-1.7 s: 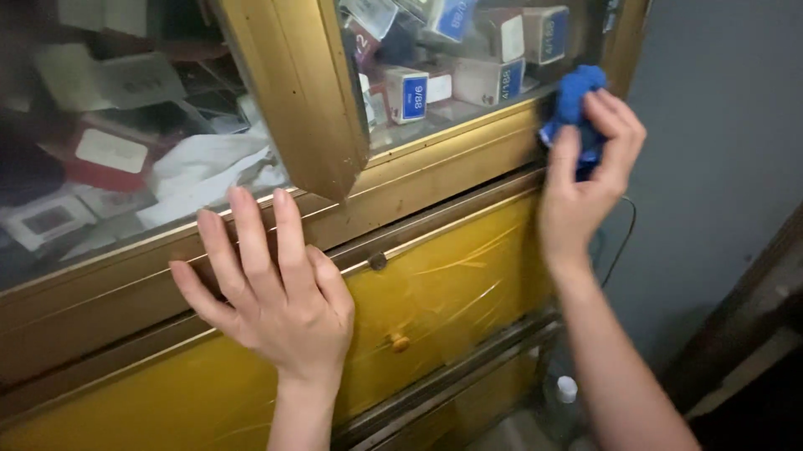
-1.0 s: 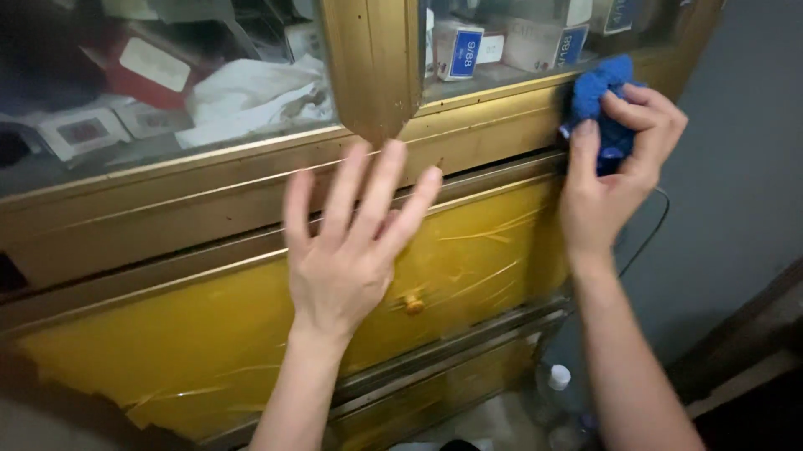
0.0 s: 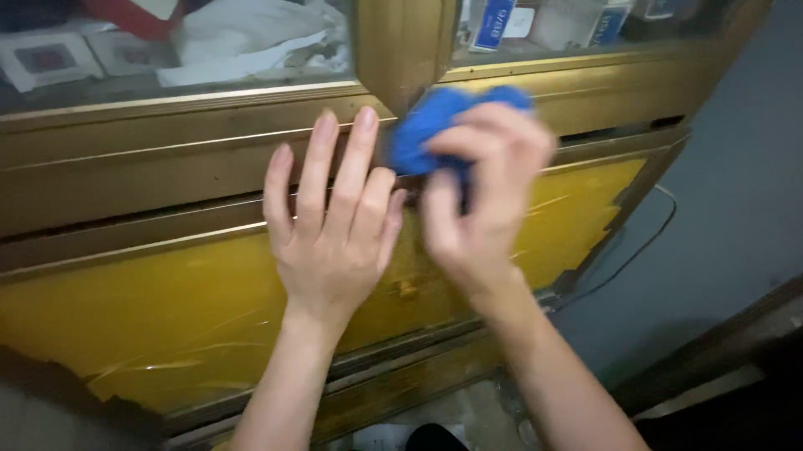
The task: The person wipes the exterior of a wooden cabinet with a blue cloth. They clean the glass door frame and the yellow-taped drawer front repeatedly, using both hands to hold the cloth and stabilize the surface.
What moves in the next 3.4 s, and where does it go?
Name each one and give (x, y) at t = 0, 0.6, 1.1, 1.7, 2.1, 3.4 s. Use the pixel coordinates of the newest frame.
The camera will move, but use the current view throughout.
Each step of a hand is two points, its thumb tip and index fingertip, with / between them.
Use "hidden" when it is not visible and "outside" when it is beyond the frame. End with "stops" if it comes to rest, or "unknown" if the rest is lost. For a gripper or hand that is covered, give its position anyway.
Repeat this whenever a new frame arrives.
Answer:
blue cloth: (445, 132) (676, 96) (447, 126) (654, 91) (428, 129) (681, 89)
left hand: (398, 191)/(386, 170) (398, 185)/(388, 170) (399, 189)/(389, 168) (395, 186)/(389, 169) (394, 192)/(388, 168) (308, 209)/(304, 193)
right hand: (462, 161)/(452, 142) (667, 127)/(686, 108) (468, 161)/(463, 134) (638, 124)/(658, 100) (450, 158)/(432, 135) (668, 126)/(687, 99)

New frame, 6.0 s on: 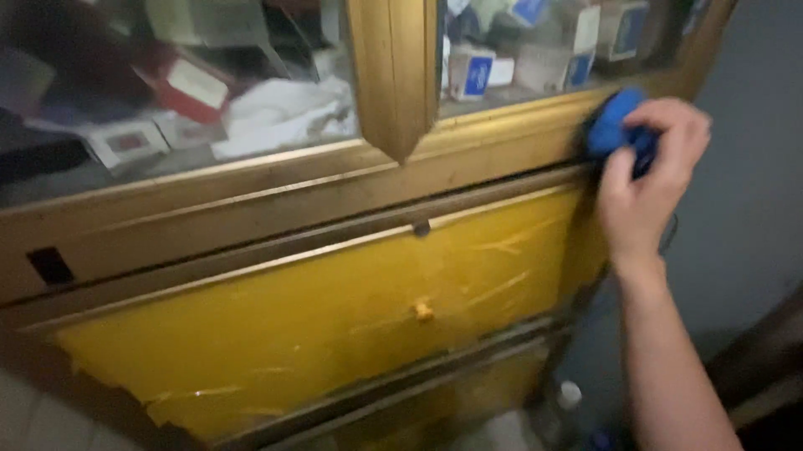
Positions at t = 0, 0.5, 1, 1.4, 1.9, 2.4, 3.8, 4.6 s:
blue cloth: (620, 128) (439, 166) (625, 127) (453, 211) (586, 169) (605, 171) (481, 214) (471, 215)
right hand: (617, 157)/(611, 131) (461, 191)/(438, 174) (637, 159)/(636, 127) (472, 232)/(448, 217) (604, 200)/(594, 165) (604, 204)/(605, 169) (482, 229)/(491, 201) (477, 230)/(496, 196)

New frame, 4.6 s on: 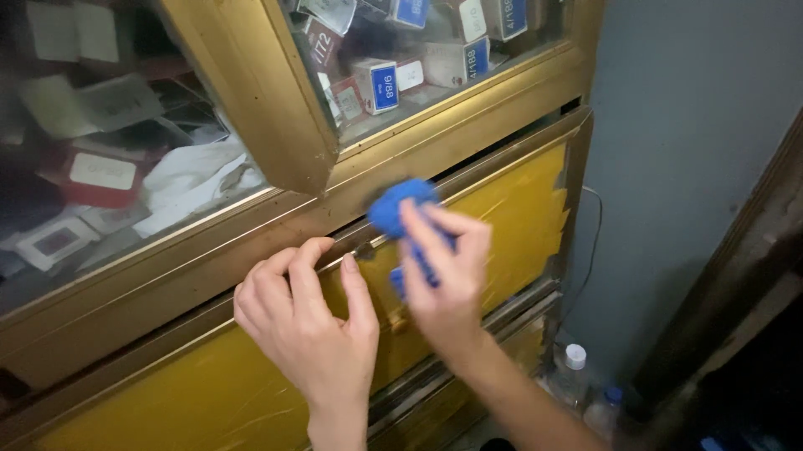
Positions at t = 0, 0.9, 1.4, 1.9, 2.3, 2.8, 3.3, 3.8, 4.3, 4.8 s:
blue cloth: (406, 223) (450, 207) (489, 186) (426, 222) (470, 194) (495, 189) (483, 185) (437, 251) (488, 243) (503, 250)
left hand: (340, 255)/(322, 244) (339, 259)/(323, 246) (339, 263)/(324, 244) (339, 262)/(322, 247) (341, 260)/(326, 245) (340, 261)/(324, 248) (340, 263)/(325, 244) (336, 254)/(320, 237) (318, 249)/(317, 203) (341, 251)/(318, 211)
right hand: (418, 234)/(423, 201) (454, 221)/(466, 187) (493, 199)/(495, 170) (430, 236)/(438, 200) (481, 210)/(470, 181) (492, 196)/(517, 160) (490, 205)/(484, 173) (442, 268)/(446, 237) (488, 256)/(500, 222) (497, 260)/(507, 232)

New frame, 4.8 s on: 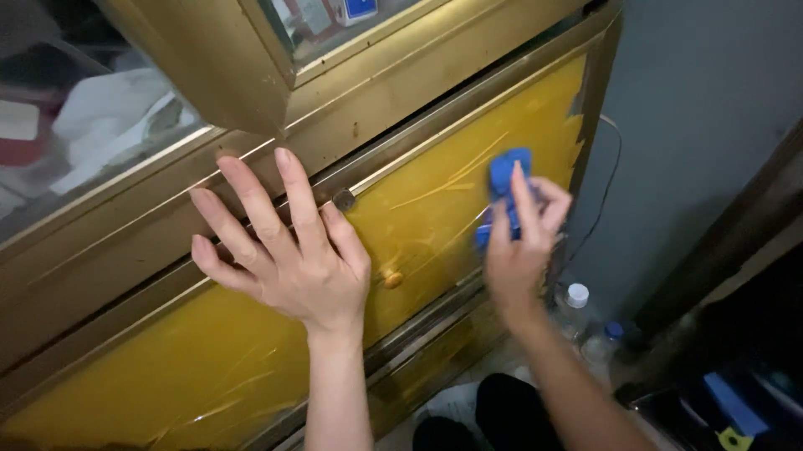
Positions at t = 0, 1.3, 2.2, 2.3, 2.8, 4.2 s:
blue cloth: (507, 192) (530, 138) (543, 129) (515, 153) (564, 148) (510, 262)
left hand: (314, 204)/(280, 155) (314, 207)/(278, 157) (321, 207)/(277, 157) (324, 209)/(275, 157) (338, 209)/(281, 154) (333, 213)/(276, 154)
right hand: (500, 204)/(512, 171) (528, 154)/(550, 112) (537, 150)/(552, 106) (512, 178)/(531, 131) (559, 166)/(579, 135) (505, 279)/(526, 255)

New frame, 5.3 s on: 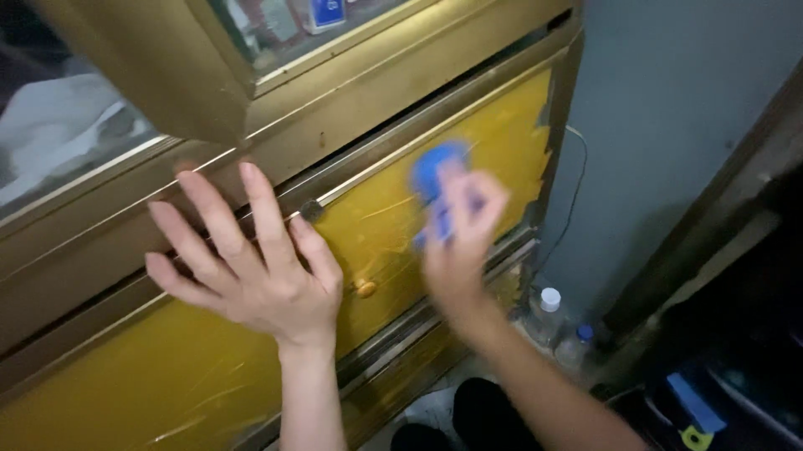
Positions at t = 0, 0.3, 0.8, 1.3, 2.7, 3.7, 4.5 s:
blue cloth: (439, 184) (474, 163) (243, 334) (231, 270) (196, 315) (153, 353) (25, 435)
left hand: (285, 219)/(241, 169) (281, 275)/(238, 249) (248, 343)/(192, 332) (273, 279)/(267, 260) (231, 335)/(212, 315) (178, 370)/(170, 338) (91, 439)/(70, 405)
right hand: (442, 202)/(455, 165) (460, 192)/(468, 147) (339, 363)/(316, 265) (314, 189)/(303, 159) (305, 184)/(309, 176) (298, 191)/(313, 178) (311, 182)/(317, 170)

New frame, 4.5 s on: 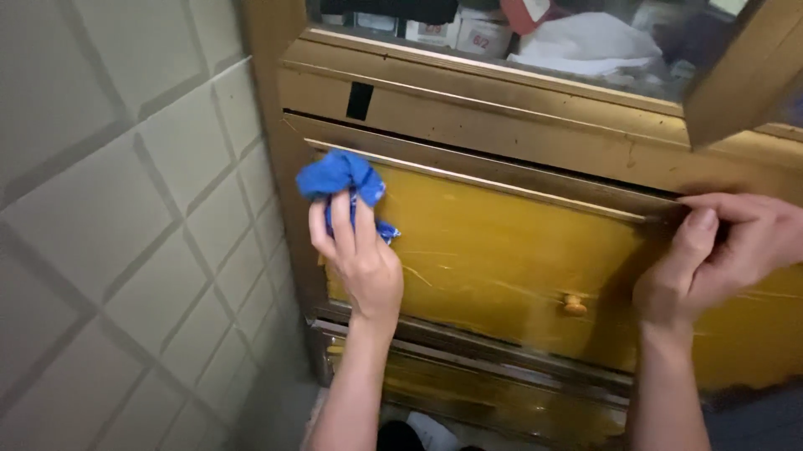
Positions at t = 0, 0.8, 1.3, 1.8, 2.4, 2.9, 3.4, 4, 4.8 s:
blue cloth: (343, 188) (478, 286) (393, 210) (410, 210) (473, 226) (377, 181) (302, 144) (340, 143) (277, 101)
left hand: (360, 223)/(370, 194) (476, 305)/(490, 288) (411, 241)/(404, 219) (433, 237)/(438, 214) (470, 257)/(488, 231) (399, 225)/(402, 204) (355, 201)/(334, 154) (374, 206)/(371, 154) (342, 170)/(319, 105)

